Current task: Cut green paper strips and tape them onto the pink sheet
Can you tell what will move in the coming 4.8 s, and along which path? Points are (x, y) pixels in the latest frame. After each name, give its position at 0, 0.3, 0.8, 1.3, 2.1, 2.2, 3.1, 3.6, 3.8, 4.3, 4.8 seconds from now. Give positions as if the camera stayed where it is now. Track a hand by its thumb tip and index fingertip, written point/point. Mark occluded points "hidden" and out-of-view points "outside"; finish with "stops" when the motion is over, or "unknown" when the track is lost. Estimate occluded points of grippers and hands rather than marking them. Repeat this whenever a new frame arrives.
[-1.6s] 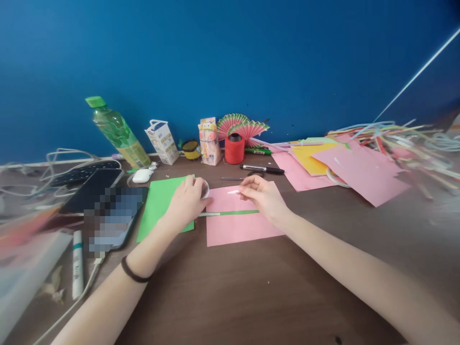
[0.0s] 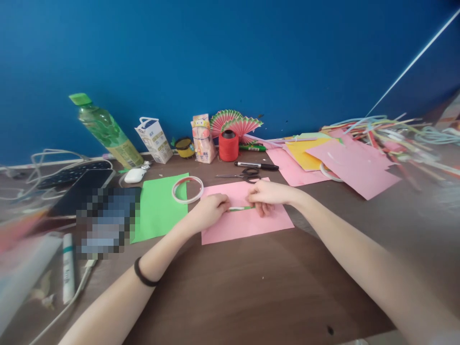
white double-sided tape roll: (188, 190) (188, 190) (188, 190) (188, 190) (188, 190) (188, 190) (188, 190) (188, 190) (183, 187) (188, 184) (214, 173)
thin green paper strip: (231, 209) (233, 209) (237, 208) (237, 208) (238, 209) (238, 209) (239, 208) (230, 209) (223, 209) stops
left hand: (228, 205)/(229, 213) (230, 203)/(231, 212) (234, 206)/(232, 213) (233, 206)/(232, 213) (233, 206)/(231, 214) (233, 206)/(231, 213) (233, 207)/(228, 211) (223, 206)/(218, 207) (211, 194)/(209, 196) (195, 192)/(193, 190) (212, 180)/(211, 182)
right hand: (248, 203)/(253, 207) (249, 203)/(253, 207) (248, 201)/(253, 207) (247, 202)/(253, 207) (243, 211)/(254, 208) (242, 210)/(254, 208) (245, 210)/(254, 208) (245, 209)/(255, 208) (246, 208)/(255, 208) (237, 207)/(250, 201) (236, 187)/(227, 175)

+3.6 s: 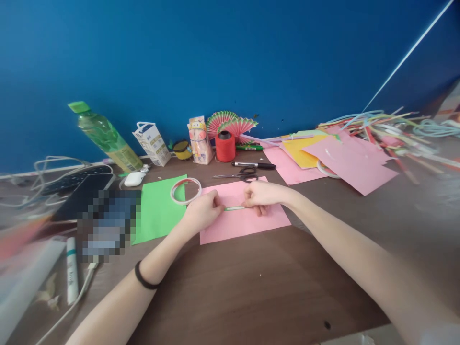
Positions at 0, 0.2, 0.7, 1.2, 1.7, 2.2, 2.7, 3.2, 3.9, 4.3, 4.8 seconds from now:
white double-sided tape roll: (186, 191) (181, 188) (187, 186) (211, 175) (217, 182) (216, 180) (214, 183) (211, 182) (214, 192) hidden hidden
thin green paper strip: (227, 209) (221, 210) (217, 214) stops
left hand: (221, 206)/(216, 207) (209, 195)/(207, 197) (193, 193)/(191, 191) (208, 181)/(208, 183) (226, 196)/(224, 175) (223, 194)/(222, 171) (221, 192)/(223, 176) (218, 192)/(219, 181) (220, 195)/(217, 198) (216, 191)/(211, 192) (206, 184)/(199, 190)
right hand: (242, 209)/(252, 207) (243, 208)/(252, 207) (235, 207)/(247, 201) (231, 187)/(222, 176) (228, 188)/(219, 173) (230, 189)/(224, 190) (228, 192)/(219, 183) (229, 195)/(222, 189) (227, 188)/(233, 190) (253, 179)/(244, 175) (252, 179)/(240, 173)

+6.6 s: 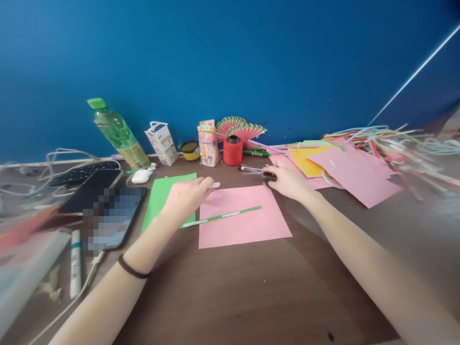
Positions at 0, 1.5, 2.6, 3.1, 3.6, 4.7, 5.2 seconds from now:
white double-sided tape roll: hidden (195, 175) (202, 183) (211, 193) (213, 197) hidden hidden
black-handled scissors: (263, 174) (250, 179) (257, 191) (267, 195) (268, 197) (264, 199) (266, 200)
left hand: (213, 187)/(206, 190) (206, 180)/(202, 177) (208, 184)/(209, 183) (216, 190)/(220, 187) (223, 194)/(226, 191) (229, 199)/(229, 197) (229, 201)/(228, 197)
right hand: (270, 182)/(261, 174) (256, 187)/(244, 178) (259, 204)/(248, 197) (271, 206)/(257, 204) (275, 210)/(261, 207) stops

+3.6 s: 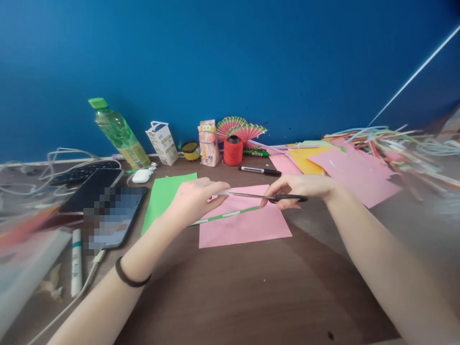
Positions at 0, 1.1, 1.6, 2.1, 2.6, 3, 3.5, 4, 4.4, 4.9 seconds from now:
white double-sided tape roll: (214, 196) hidden hidden hidden hidden (212, 187) (220, 202) (223, 196) (220, 178) (226, 184)
black-handled scissors: (269, 196) (265, 199) (266, 199) (266, 198) (266, 199) (269, 188) (269, 183) (269, 185) (273, 176) (273, 176)
left hand: (224, 194)/(226, 191) (230, 199)/(230, 196) (230, 200)/(229, 197) (229, 200)/(228, 197) (229, 200)/(227, 196) (220, 190)/(217, 188) (217, 177)/(227, 183) (212, 173)/(229, 174) (223, 182)/(227, 171) (232, 189)/(232, 178)
right hand: (276, 210)/(261, 207) (272, 212)/(257, 207) (274, 212)/(260, 208) (275, 211)/(258, 206) (275, 212)/(259, 207) (269, 200)/(266, 198) (273, 192)/(267, 180) (269, 177)/(264, 173) (245, 186)/(244, 189) (239, 190)/(240, 198)

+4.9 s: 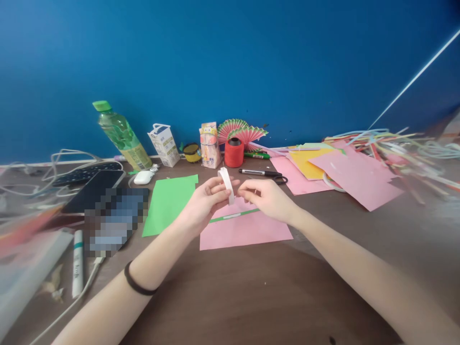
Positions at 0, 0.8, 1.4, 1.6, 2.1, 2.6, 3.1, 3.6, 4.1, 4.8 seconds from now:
white double-sided tape roll: (227, 186) (228, 193) (232, 197) (234, 200) (229, 200) (231, 198) (230, 195) (232, 199) (232, 203) (192, 188)
left hand: (234, 191)/(233, 180) (228, 186)/(231, 188) (238, 194)/(236, 196) (238, 194)/(235, 200) (230, 188)/(230, 195) (237, 194)/(233, 193) (230, 195)/(232, 192) (233, 195)/(240, 194) (235, 199)/(244, 200) (202, 191)/(205, 187)
right hand: (240, 192)/(241, 200) (256, 177)/(248, 178) (237, 195)/(236, 194) (237, 197)/(241, 197) (240, 203)/(237, 207) (242, 194)/(238, 197) (241, 199)/(239, 203) (244, 189)/(244, 190) (245, 188)/(248, 189) (245, 186)/(244, 184)

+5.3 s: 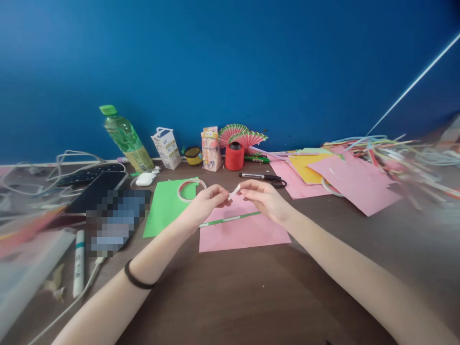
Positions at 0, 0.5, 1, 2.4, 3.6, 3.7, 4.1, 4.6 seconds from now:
thin green paper strip: (222, 220) (222, 220) (222, 220) (234, 216) (231, 217) (231, 217) (231, 217) (215, 220)
short piece of white tape: (235, 191) (233, 192) (244, 202) (258, 209) (261, 209) stops
left hand: (230, 193)/(227, 199) (230, 192)/(227, 198) (242, 199)/(238, 207) (255, 207)/(254, 214) stops
right hand: (242, 193)/(241, 188) (240, 195)/(236, 192) (258, 200)/(255, 201) (266, 207)/(272, 203) (267, 206)/(272, 203) (267, 205)/(272, 203) (267, 206)/(272, 204) (272, 205)/(272, 203)

